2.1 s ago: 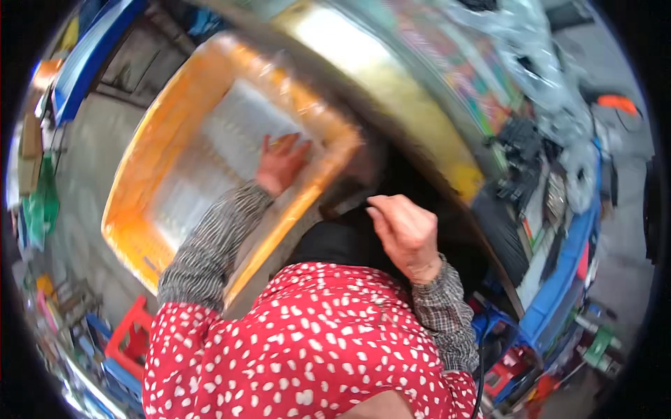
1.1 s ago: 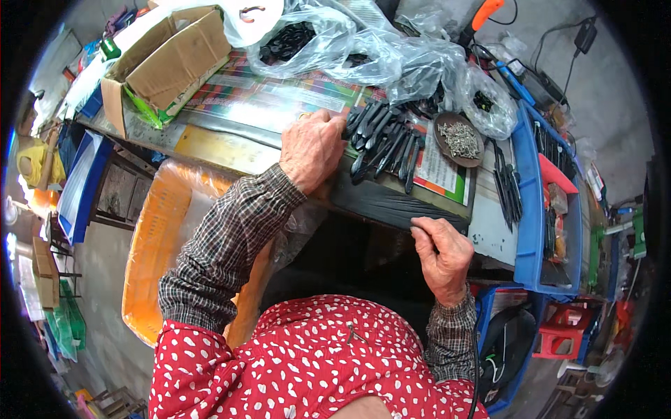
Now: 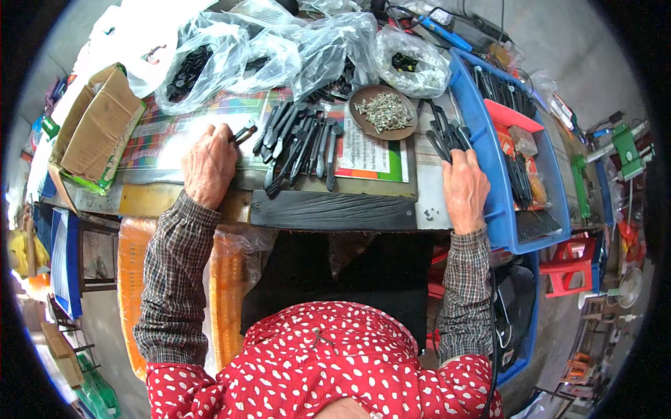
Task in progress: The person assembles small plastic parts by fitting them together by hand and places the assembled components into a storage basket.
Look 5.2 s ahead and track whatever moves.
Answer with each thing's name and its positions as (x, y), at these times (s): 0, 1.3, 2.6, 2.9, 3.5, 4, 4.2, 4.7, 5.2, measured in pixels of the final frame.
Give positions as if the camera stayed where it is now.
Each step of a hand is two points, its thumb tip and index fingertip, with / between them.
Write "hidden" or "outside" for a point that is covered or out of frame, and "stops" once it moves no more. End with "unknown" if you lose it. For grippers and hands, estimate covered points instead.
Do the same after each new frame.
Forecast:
black plastic compass leg: (240, 135) hidden hidden hidden (252, 55) (266, 118) (283, 150) (281, 199) (278, 215)
black plastic compass leg: hidden (467, 119) (418, 142) (420, 142) (422, 147) (381, 184) (375, 196) (332, 239) (317, 252)
left hand: (231, 146)/(227, 138) (254, 69)/(250, 68) (269, 68)/(262, 63) (268, 69)/(261, 63) (260, 65)/(259, 64) (283, 132)/(281, 129) (301, 169)/(302, 161) (295, 212)/(297, 204) (293, 227)/(295, 221)
right hand: (447, 163)/(456, 160) (463, 142)/(458, 132) (406, 153)/(405, 152) (406, 155)/(406, 155) (407, 157)/(405, 156) (363, 201)/(364, 193) (357, 214)/(358, 205) (325, 255)/(324, 239) (311, 267)/(309, 252)

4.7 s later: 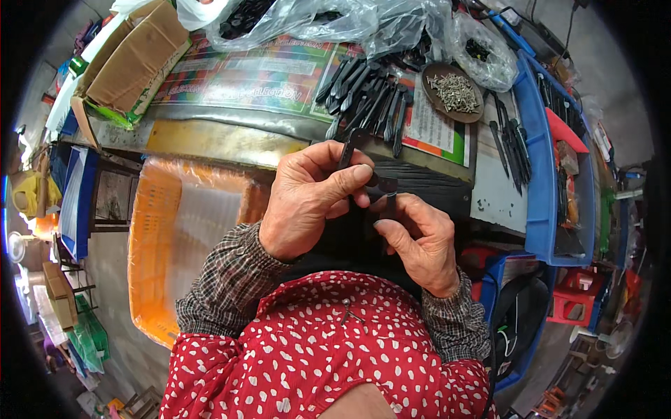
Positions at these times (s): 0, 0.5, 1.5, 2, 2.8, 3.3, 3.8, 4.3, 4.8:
black plastic compass leg: (347, 154) (340, 171) (335, 178) (335, 181) (332, 184) (336, 197) (332, 212) (349, 229) (350, 227)
black plastic compass leg: (390, 208) (369, 220) (365, 224) (361, 225) (358, 230) (364, 243) (369, 236) (364, 237) (363, 234)
small black hinge insert: (374, 189) (363, 197) (355, 202) (351, 202) (348, 206) (355, 218) (366, 210) (362, 208) (361, 208)
left hand: (362, 171)/(362, 163) (356, 187)/(357, 181) (350, 191)/(351, 184) (351, 192)/(352, 186) (348, 196)/(351, 186) (349, 206)/(356, 200) (328, 217)/(330, 216) (349, 232)/(352, 229) (353, 228)/(356, 227)
right hand: (380, 224)/(380, 207) (362, 235)/(360, 218) (357, 237)/(354, 225) (352, 237)/(350, 226) (350, 240)/(346, 226) (357, 247)/(352, 236) (360, 244)/(357, 222) (354, 248)/(357, 211) (351, 246)/(354, 208)

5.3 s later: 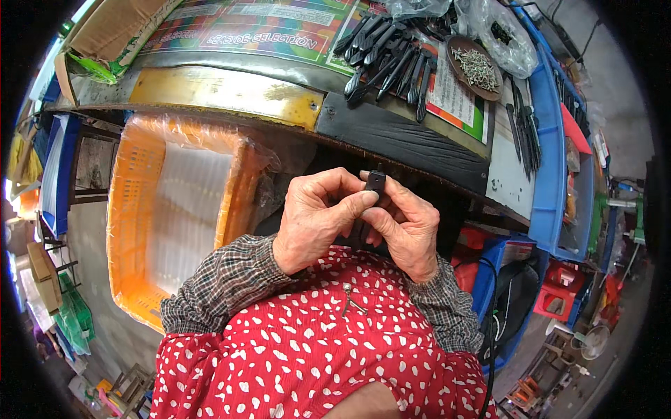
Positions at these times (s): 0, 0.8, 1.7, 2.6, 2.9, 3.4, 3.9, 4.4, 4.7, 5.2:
black plastic compass leg: (366, 195) (367, 202) (297, 130) (247, 125) (254, 126) (292, 152) (356, 189) (373, 207) (373, 212) (361, 222)
black plastic compass leg: (375, 202) (380, 197) (305, 125) (253, 121) (260, 122) (299, 148) (364, 189) (382, 206) (380, 213) (369, 221)
small black hinge insert: (377, 175) hidden (312, 108) (262, 106) (269, 107) (308, 136) (379, 174) hidden hidden hidden
black compass head with stem: hidden hidden hidden hidden hidden (350, 49) (408, 161) (419, 186) (409, 197) (401, 207)
left hand: (368, 195)/(369, 196) (373, 210)/(368, 206) (299, 137)/(306, 137) (249, 127)/(256, 128) (253, 130)/(261, 130) (294, 154)/(301, 153) (357, 197)/(361, 197) (376, 216)/(380, 215) (377, 221)/(378, 218) (370, 227)/(373, 216)
right hand: (364, 215)/(368, 174) (385, 196)/(386, 193) (314, 64)/(320, 63) outside outside (345, 51)/(342, 35) (403, 163)/(401, 152) (416, 182)/(411, 178) (405, 196)/(404, 195) (398, 211)/(397, 205)

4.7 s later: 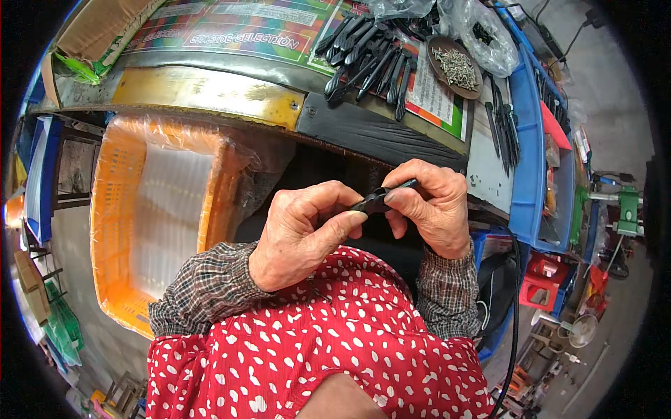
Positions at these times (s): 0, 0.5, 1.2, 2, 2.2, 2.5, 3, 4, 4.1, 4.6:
black plastic compass leg: (354, 209) (342, 219) (363, 221) (350, 217) (349, 221) (350, 216) (358, 193) (357, 176) (356, 178) (352, 184)
black plastic compass leg: (362, 209) (350, 218) (354, 220) (359, 221) (358, 225) (358, 223) (366, 194) (363, 176) (362, 178) (359, 184)
black compass head with stem: (390, 194) (381, 204) (383, 216) (365, 207) (364, 210) (364, 206) (378, 184) (373, 168) (372, 170) (367, 175)
left hand: (359, 218)/(360, 215) (352, 224)/(354, 213) (351, 231)/(359, 216) (353, 220)/(353, 228) (352, 222)/(352, 229) (353, 216)/(352, 225) (363, 199)/(360, 200) (360, 181)/(359, 183) (359, 182)/(358, 185) (355, 188)/(354, 191)
right hand: (385, 193)/(384, 192) (379, 208)/(378, 202) (377, 227)/(377, 209) (367, 193)/(361, 199) (365, 197)/(360, 203) (367, 194)/(360, 200) (423, 163)/(424, 145) (458, 98)/(464, 87) (458, 97)/(462, 88) (466, 96)/(469, 92)

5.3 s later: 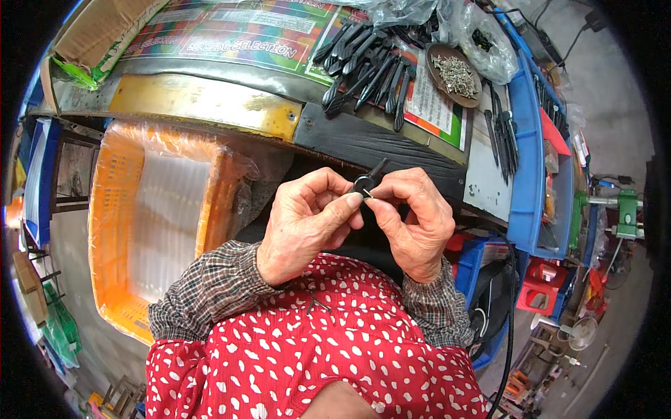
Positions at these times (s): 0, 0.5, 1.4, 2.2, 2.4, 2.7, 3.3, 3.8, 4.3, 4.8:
black plastic compass leg: (353, 193) (345, 194) (351, 191) (351, 198) (352, 202) (354, 202) (358, 210) (354, 205) (358, 213) (357, 207)
black compass head with stem: (367, 181) (362, 179) (369, 175) (369, 184) (369, 187) (370, 190) (373, 202) (373, 192) (375, 205) (374, 199)
small silver screw: (367, 193) (363, 192) hidden hidden hidden hidden (370, 204) (371, 206) (372, 209) (370, 203)
left hand: (356, 196)/(356, 200) (351, 199)/(348, 197) (354, 199)/(355, 199) (355, 205)/(354, 205) (357, 209)/(355, 209) (358, 211)/(359, 212) stops
right hand: (373, 200)/(381, 190) (367, 196)/(378, 188) (361, 187)/(362, 180) (368, 187)/(365, 180) (364, 192)/(363, 180) (371, 190)/(369, 180) (384, 180)/(371, 189) (365, 198)/(366, 186) (374, 193)/(369, 188) (379, 188)/(366, 185)

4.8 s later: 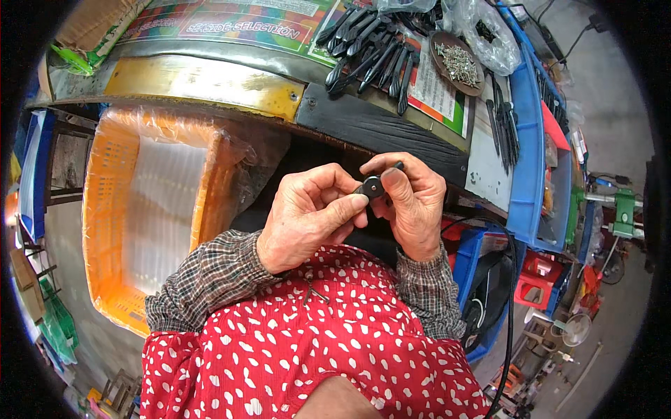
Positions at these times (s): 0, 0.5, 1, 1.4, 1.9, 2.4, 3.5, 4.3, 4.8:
black plastic compass leg: (360, 192) (353, 190) (357, 192) (357, 192) (358, 179) (351, 154) (357, 152) (360, 168) (362, 171)
black compass head with stem: (377, 183) (374, 177) (376, 183) (378, 183) (390, 166) (378, 145) (373, 138) (376, 154) (377, 158)
small silver screw: (373, 188) (373, 188) (373, 188) (376, 185) hidden hidden (372, 145) (376, 156) (378, 164)
small black and yellow-green cap nut: hidden hidden hidden hidden hidden hidden (488, 48) (383, 164) (391, 172)
left hand: (363, 199)/(362, 202) (358, 198)/(358, 198) (361, 201)/(360, 202) (369, 205)/(368, 172) (365, 185)/(373, 163) (353, 161)/(364, 141) (357, 156)/(360, 145) (359, 174)/(363, 159) (360, 176)/(367, 161)
right hand: (382, 172)/(369, 170) (369, 185)/(366, 172) (377, 180)/(374, 165) (390, 171)/(385, 169) (426, 136)/(426, 132) (495, 41)/(495, 39) (497, 51)/(491, 45) (382, 177)/(393, 150) (384, 186)/(397, 157)

